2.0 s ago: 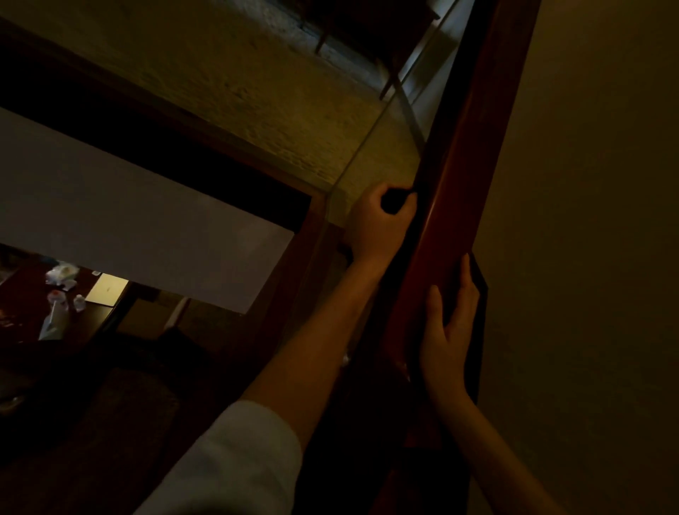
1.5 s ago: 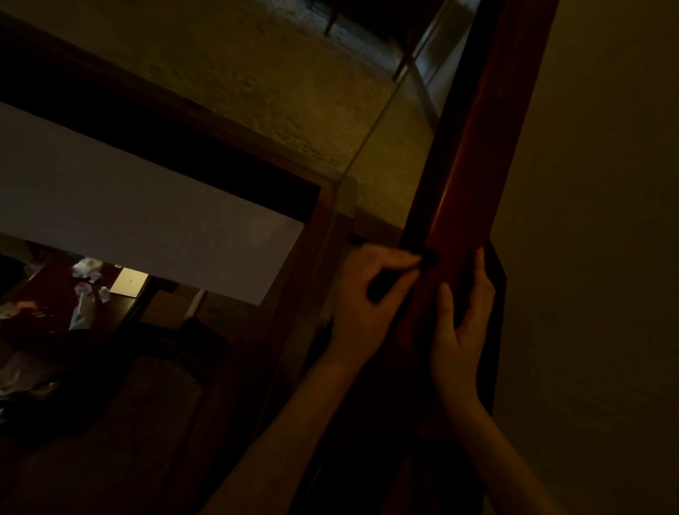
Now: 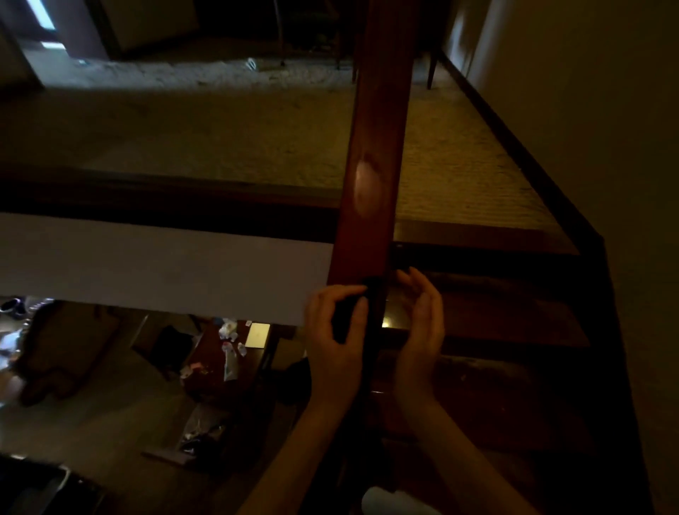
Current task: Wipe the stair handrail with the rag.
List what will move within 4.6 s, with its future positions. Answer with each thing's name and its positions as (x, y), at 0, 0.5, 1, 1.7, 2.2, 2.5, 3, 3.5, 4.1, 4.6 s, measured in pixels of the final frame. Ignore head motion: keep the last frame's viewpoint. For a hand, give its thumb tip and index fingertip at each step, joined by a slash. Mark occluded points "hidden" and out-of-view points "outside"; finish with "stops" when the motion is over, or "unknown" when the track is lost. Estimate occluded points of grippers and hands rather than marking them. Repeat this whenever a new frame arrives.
black rag: (352, 313) (410, 267) (410, 168) (418, 116) (416, 93) (418, 76) (422, 40) (393, 24) outside (382, 7)
left hand: (361, 298)/(363, 287) (392, 214)/(382, 173) (403, 124)/(377, 104) (399, 131)/(378, 105) (401, 129)/(378, 101) (402, 128)/(379, 100) (398, 130)/(381, 98) (401, 135)/(378, 108) (403, 135)/(381, 117) (397, 137)/(379, 132)
right hand: (422, 292)/(413, 270) (398, 270)/(410, 246) (404, 173)/(402, 148) (411, 102)/(412, 84) (415, 79)/(417, 46) (417, 75)/(423, 34) (422, 37)/(427, 1) outside outside outside/(372, 3)

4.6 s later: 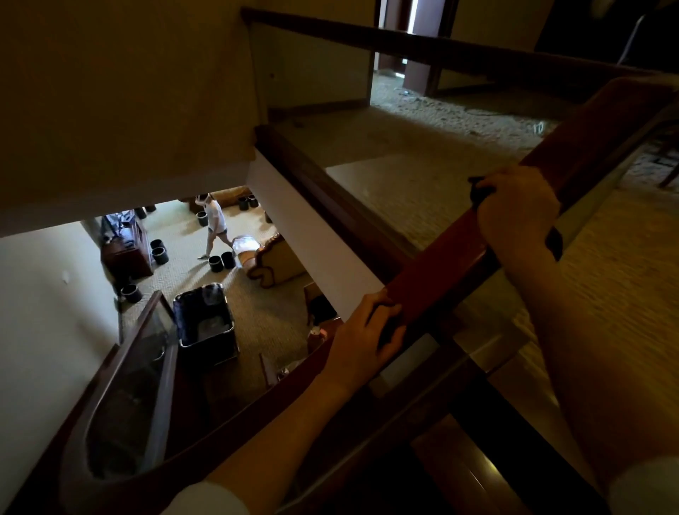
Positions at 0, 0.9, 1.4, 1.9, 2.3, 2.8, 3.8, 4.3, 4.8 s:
black rag: (494, 202) (376, 325) (375, 285) (373, 248) (378, 271) (401, 271) (423, 254) (439, 243) (398, 261)
left hand: (402, 322)/(396, 306) (352, 325)/(354, 302) (362, 267)/(356, 249) (385, 232)/(390, 225) (388, 248)/(396, 245) (417, 260)/(423, 253) (439, 245)/(444, 245) (459, 223)/(466, 223) (417, 260)/(426, 256)
right hand: (506, 198)/(490, 193) (390, 304)/(365, 295) (385, 275)/(388, 227) (376, 248)/(385, 217) (417, 236)/(431, 214) (436, 234)/(457, 214) (445, 249)/(465, 226) (444, 250)/(462, 226) (436, 248)/(454, 225)

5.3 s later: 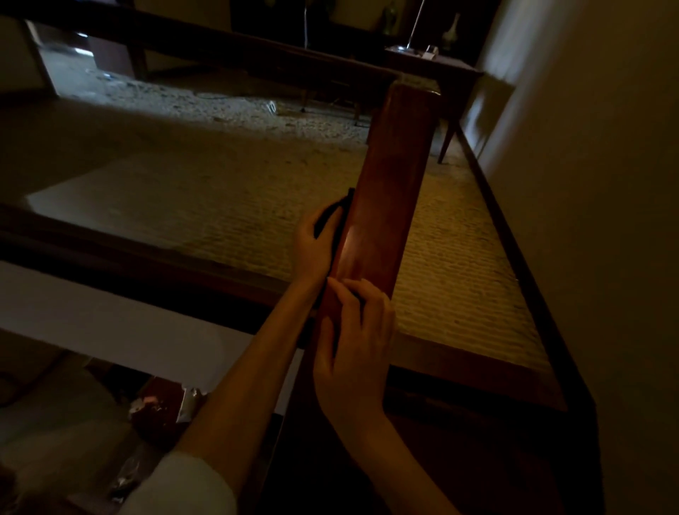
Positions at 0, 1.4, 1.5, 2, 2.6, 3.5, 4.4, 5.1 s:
black rag: (331, 216) (324, 272) (325, 280) (432, 386) (397, 332) (422, 237) (378, 184) (437, 223)
left hand: (339, 211)/(345, 203) (330, 278)/(340, 257) (330, 291)/(341, 272) (426, 372)/(423, 332) (384, 366)/(372, 317) (422, 214)/(394, 166) (422, 214)/(387, 193) (406, 188)/(392, 155)
right hand: (332, 315)/(335, 281) (352, 321)/(358, 286) (355, 321)/(368, 284) (436, 384)/(453, 341) (401, 277)/(406, 269) (409, 228)/(425, 200) (374, 183)/(367, 162) (423, 220)/(431, 206)

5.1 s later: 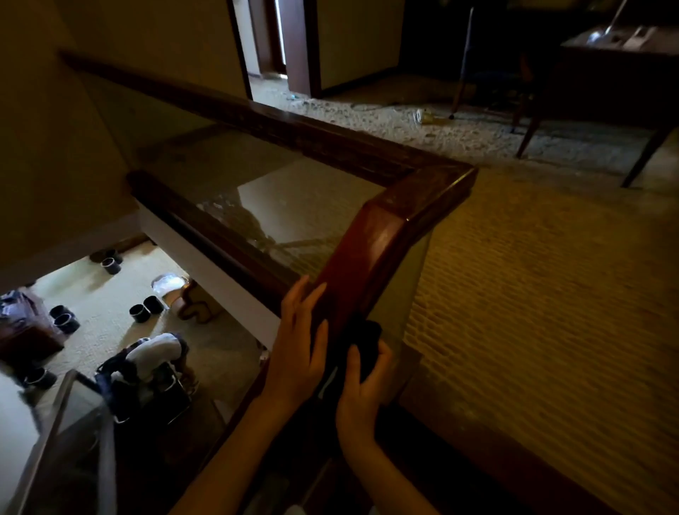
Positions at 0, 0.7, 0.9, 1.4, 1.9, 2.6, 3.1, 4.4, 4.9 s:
black rag: (363, 350) (369, 349) (398, 298) (387, 316) (388, 317) (318, 287) (220, 300) (364, 201) (354, 222)
left hand: (326, 315)/(323, 281) (348, 298)/(354, 261) (346, 298)/(353, 260) (348, 298)/(354, 260) (349, 297)/(355, 260) (307, 274)/(317, 255) (224, 285)/(212, 266) (368, 204)/(372, 193) (360, 221)/(359, 212)
right hand: (352, 343)/(361, 331) (362, 332)/(368, 326) (397, 271)/(402, 267) (381, 292)/(385, 289) (379, 296)/(384, 294) (327, 257)/(334, 237) (285, 264)/(293, 251) (331, 254)/(347, 236) (327, 251)/(342, 235)

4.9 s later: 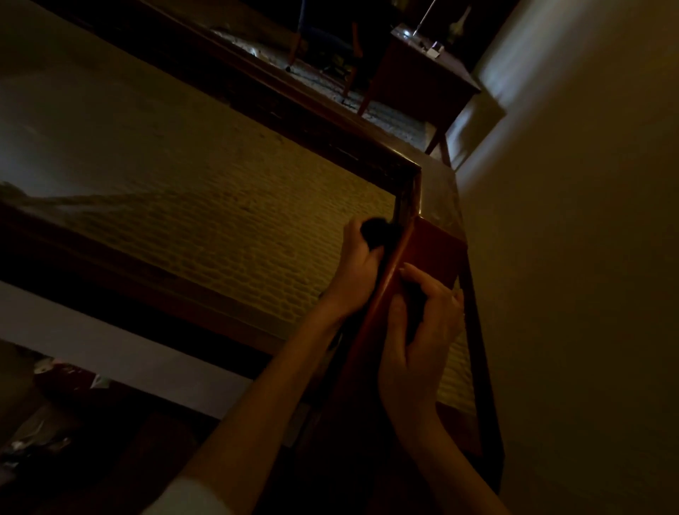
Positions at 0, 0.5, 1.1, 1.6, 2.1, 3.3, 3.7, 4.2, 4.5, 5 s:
black rag: (376, 236) (360, 274) (303, 403) (557, 320) (488, 274) (463, 221) (461, 225) (460, 213) (455, 220) (458, 239)
left hand: (387, 235)/(383, 223) (371, 278)/(372, 268) (312, 412)/(321, 389) (568, 317)/(557, 283) (474, 231)/(473, 196) (462, 216)/(406, 195) (457, 219)/(405, 196) (457, 219)/(410, 192) (461, 212)/(408, 190) (438, 224)/(400, 209)
right hand: (400, 292)/(404, 266) (396, 294)/(401, 267) (385, 289)/(395, 260) (540, 305)/(565, 285) (484, 263)/(490, 256) (456, 206)/(453, 197) (454, 217)/(451, 212) (452, 200)/(454, 191) (451, 211)/(452, 205) (452, 234)/(453, 230)

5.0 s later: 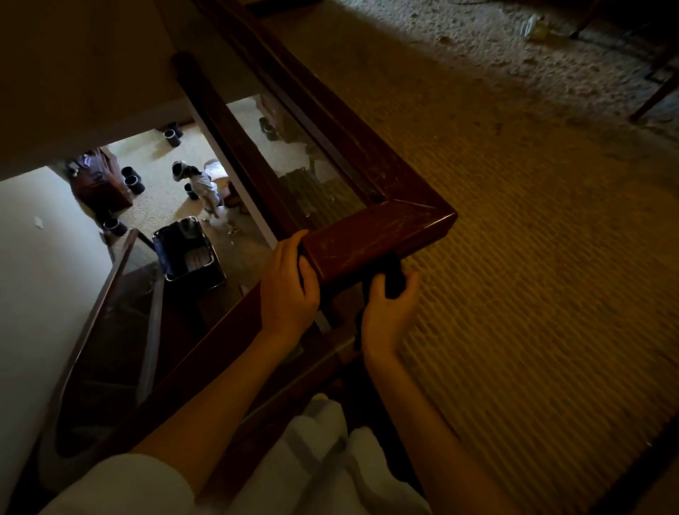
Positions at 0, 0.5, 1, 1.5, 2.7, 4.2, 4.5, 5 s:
black rag: (386, 284) (324, 246) (314, 232) (379, 227) (301, 169) (354, 211) (287, 242) (300, 239)
left hand: (305, 253)/(305, 231) (306, 250)/(306, 240) (299, 257)/(302, 244) (297, 258)/(300, 242) (266, 170)/(268, 158) (363, 201)/(378, 186) (295, 243)/(302, 236) (314, 230)/(319, 215)
right hand: (380, 275)/(385, 272) (304, 240)/(312, 219) (304, 220)/(311, 204) (376, 216)/(384, 201) (289, 140)/(291, 141) (401, 156)/(392, 160) (394, 156)/(383, 159) (389, 154)/(380, 160)

